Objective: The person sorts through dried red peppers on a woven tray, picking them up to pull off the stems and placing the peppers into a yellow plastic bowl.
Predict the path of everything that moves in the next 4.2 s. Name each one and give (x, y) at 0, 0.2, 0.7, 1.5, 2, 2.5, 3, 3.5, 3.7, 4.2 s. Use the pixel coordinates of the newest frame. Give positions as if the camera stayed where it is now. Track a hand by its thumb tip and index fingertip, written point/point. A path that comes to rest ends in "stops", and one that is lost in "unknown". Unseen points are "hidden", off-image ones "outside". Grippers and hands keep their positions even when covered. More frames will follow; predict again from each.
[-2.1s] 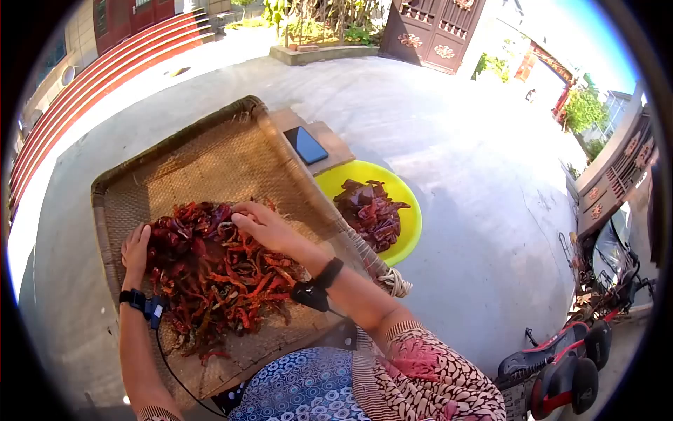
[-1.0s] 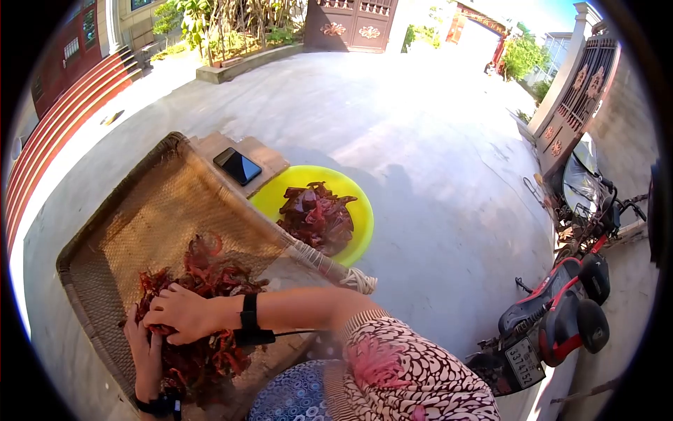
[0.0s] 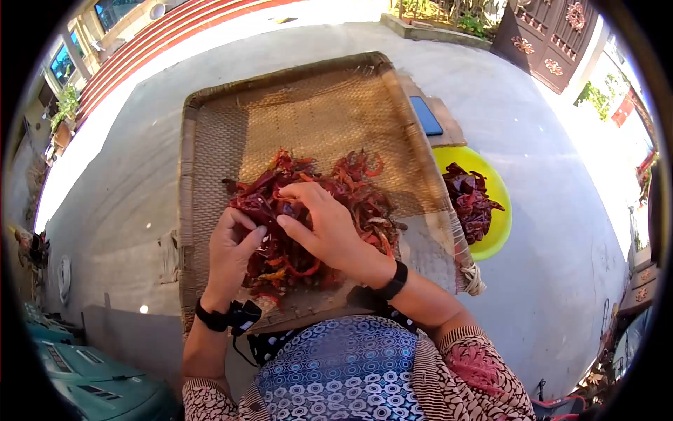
broad dark red pepper: (263, 216) (274, 227) (289, 246) hidden hidden hidden hidden hidden hidden hidden
curved bright red pepper: hidden hidden hidden (310, 261) (313, 263) (324, 237) (479, 216) (479, 216) hidden hidden
dark red dried pepper: hidden hidden hidden hidden hidden hidden (325, 293) (342, 272) (450, 191) hidden
left hand: (263, 228)/(250, 228) (279, 240)/(265, 240) (292, 261)/(274, 228) (306, 273)/(302, 263) (295, 271)/(297, 268) (308, 276)/(303, 267) (315, 304)/(309, 293) (326, 294)/(321, 273) (330, 275)/(330, 255) (333, 271)/(325, 265)
right hand: (283, 220)/(288, 191) (289, 231)/(287, 212) (304, 239)/(308, 226) (460, 190)/(446, 184) (332, 264)/(325, 250) (354, 247)/(351, 247) (451, 204)/(438, 198) (365, 263)/(363, 259) (464, 201)/(448, 199) (353, 279)/(354, 268)

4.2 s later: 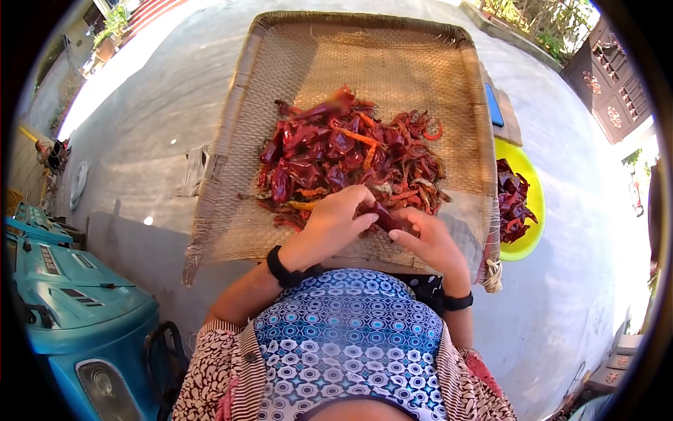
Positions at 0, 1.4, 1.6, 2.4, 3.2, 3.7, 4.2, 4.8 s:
small dark red pepper: hidden (370, 219) (434, 182) hidden hidden hidden hidden hidden
plump dark red pepper: hidden hidden (301, 173) (351, 214) (386, 193) hidden hidden hidden
broad dark red pepper: hidden hidden hidden hidden hidden (304, 176) (362, 211) hidden
left hand: (373, 217)/(368, 207) (361, 224)/(365, 212) (307, 192)/(292, 178) (336, 212)/(339, 202) (332, 196)/(328, 180) (303, 190)/(300, 169) (354, 211)/(358, 195) (349, 203)/(346, 190)
right hand: (392, 230)/(395, 221) (382, 212)/(377, 211) (453, 187)/(444, 184) (379, 216)/(377, 205) (410, 199)/(406, 193) (474, 189)/(462, 178) (372, 223)/(372, 217) (475, 187)/(466, 176)

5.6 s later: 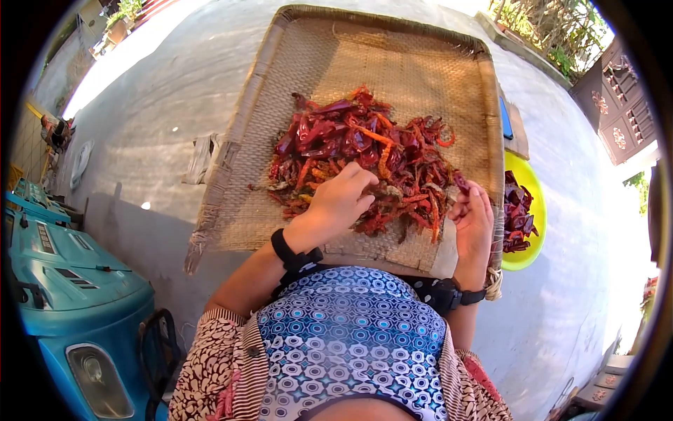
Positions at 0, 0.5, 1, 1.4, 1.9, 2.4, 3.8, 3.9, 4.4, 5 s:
pale shriveled pepper: (389, 191) (398, 201) (489, 178) hidden hidden hidden hidden hidden hidden hidden
long maroon pepper: hidden hidden hidden (280, 128) (383, 202) (520, 191) hidden hidden hidden hidden
dark red dried pepper: hidden hidden hidden hidden hidden (321, 147) (518, 189) hidden hidden hidden
plump dark red pepper: hidden hidden hidden hidden hidden hidden (361, 144) (362, 143) (379, 185) (511, 185)
left hand: (372, 199)/(372, 184) (381, 208)/(380, 195) (310, 160)/(303, 145) (283, 143)/(272, 129) (370, 209)/(377, 197) (318, 164)/(315, 142) (359, 154)/(356, 137) (360, 152)/(358, 136) (359, 177)/(360, 178) (370, 170)/(369, 148)
right hand: (477, 190)/(469, 183) (423, 201)/(418, 195) (497, 195)/(485, 190) (467, 192)/(461, 182) (407, 204)/(400, 202) (516, 205)/(505, 193) (518, 200)/(504, 190) (505, 198)/(492, 188) (411, 200)/(407, 190) (508, 196)/(491, 183)

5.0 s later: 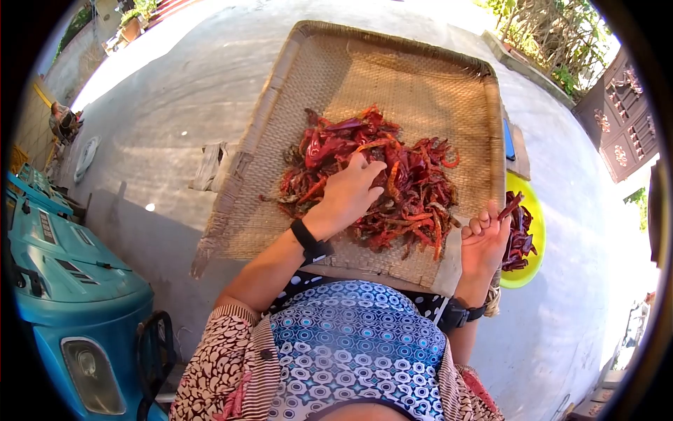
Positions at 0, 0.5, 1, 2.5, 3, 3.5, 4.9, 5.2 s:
dark red dried pepper: (379, 174) (387, 195) (463, 197) hidden hidden hidden hidden hidden
dark red dried pepper: hidden hidden (388, 190) (522, 202) hidden hidden hidden hidden
broad red dried pepper: hidden hidden hidden (405, 176) (414, 196) (413, 226) hidden hidden
left hand: (378, 188)/(378, 167) (381, 204)/(380, 190) (387, 199)/(389, 185) (398, 199)/(397, 185) (394, 206)/(393, 198) (387, 242)/(389, 237) (368, 187)/(360, 178) (362, 181)/(358, 176)
right hand: (508, 216)/(492, 203) (418, 217)/(413, 206) (479, 210)/(471, 206) (518, 219)/(507, 209) (450, 214)/(446, 203) (424, 228)/(423, 218) (433, 217)/(425, 213) (430, 219)/(423, 213)

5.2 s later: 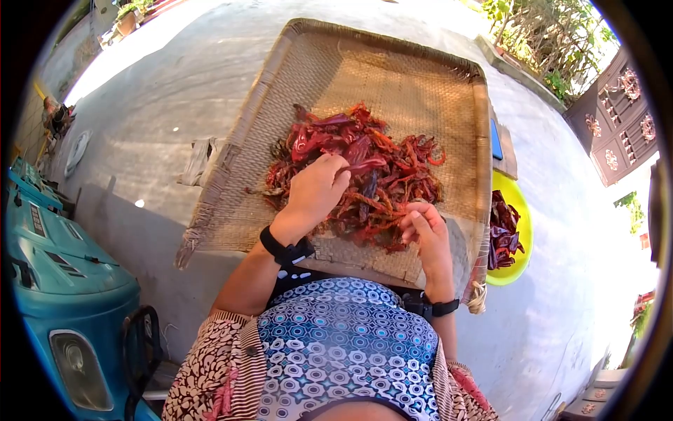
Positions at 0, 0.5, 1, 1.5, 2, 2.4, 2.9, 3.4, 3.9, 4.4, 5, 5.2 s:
glossy red dried pepper: (363, 165) (385, 211) (504, 203) hidden hidden hidden hidden hidden hidden hidden hidden hidden
long maroon pepper: (357, 148) (357, 148) (363, 147) (383, 173) (399, 213) (500, 204) hidden hidden hidden hidden hidden hidden
dark red dried pepper: hidden hidden hidden hidden hidden (334, 143) (394, 210) (435, 204) hidden hidden hidden hidden
dark red dried pepper: hidden hidden hidden hidden hidden hidden hidden hidden (317, 153) (395, 221) hidden hidden
left hand: (347, 174)/(343, 169) (365, 207)/(364, 212) (358, 178)/(360, 160) (368, 175)/(367, 167) (386, 202)/(385, 200) (327, 152)/(323, 139) (375, 214)/(376, 204) (339, 172)/(332, 159) (321, 160)/(318, 152) (374, 218)/(377, 210) (331, 136)/(316, 113) (328, 137)/(326, 121)
right hand: (415, 212)/(408, 207) (405, 217)/(400, 209) (508, 219)/(498, 207) (448, 208)/(441, 198) (419, 213)/(412, 214) (500, 219)/(490, 209) (404, 215)/(402, 203) (453, 206)/(448, 202) (466, 212)/(461, 202) (410, 216)/(405, 211) (467, 210)/(462, 201) (451, 208)/(446, 199)

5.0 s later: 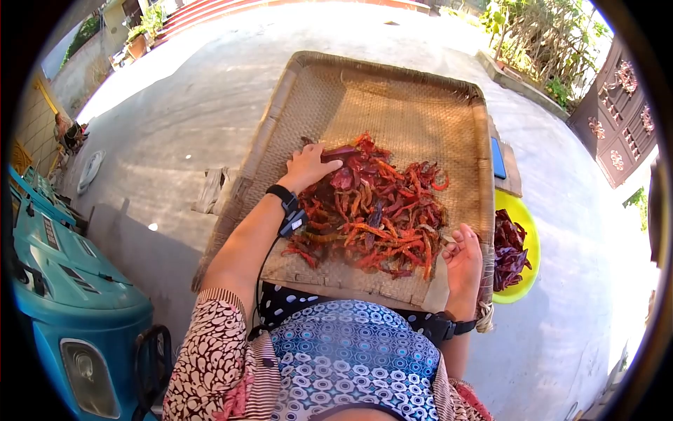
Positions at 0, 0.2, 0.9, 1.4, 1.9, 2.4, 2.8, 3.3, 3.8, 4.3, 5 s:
long glossy red pepper: hidden hidden hidden hidden (340, 167) (355, 217) (358, 208) (436, 202) hidden hidden hidden
thin dark dried pepper: hidden hidden hidden hidden hidden hidden hidden hidden (328, 207) (370, 236) hidden
left hand: (337, 168)/(322, 146) (334, 169)/(332, 153) (344, 216)/(351, 203) (344, 219)/(349, 207) (343, 229)/(350, 210) (342, 226)/(335, 213) (345, 214)/(345, 198) (336, 209)/(331, 194) (330, 209)/(329, 200) (356, 240)/(358, 231) (360, 199)/(364, 191)
right hand: (469, 233)/(464, 225) (453, 232)/(448, 224) (351, 163)/(356, 139) (336, 176)/(341, 164) (347, 180)/(351, 171) (364, 227)/(360, 207) (375, 219)/(378, 204) (448, 218)/(440, 217) (472, 223)/(465, 217) (388, 236)/(383, 230) (486, 233)/(479, 224)

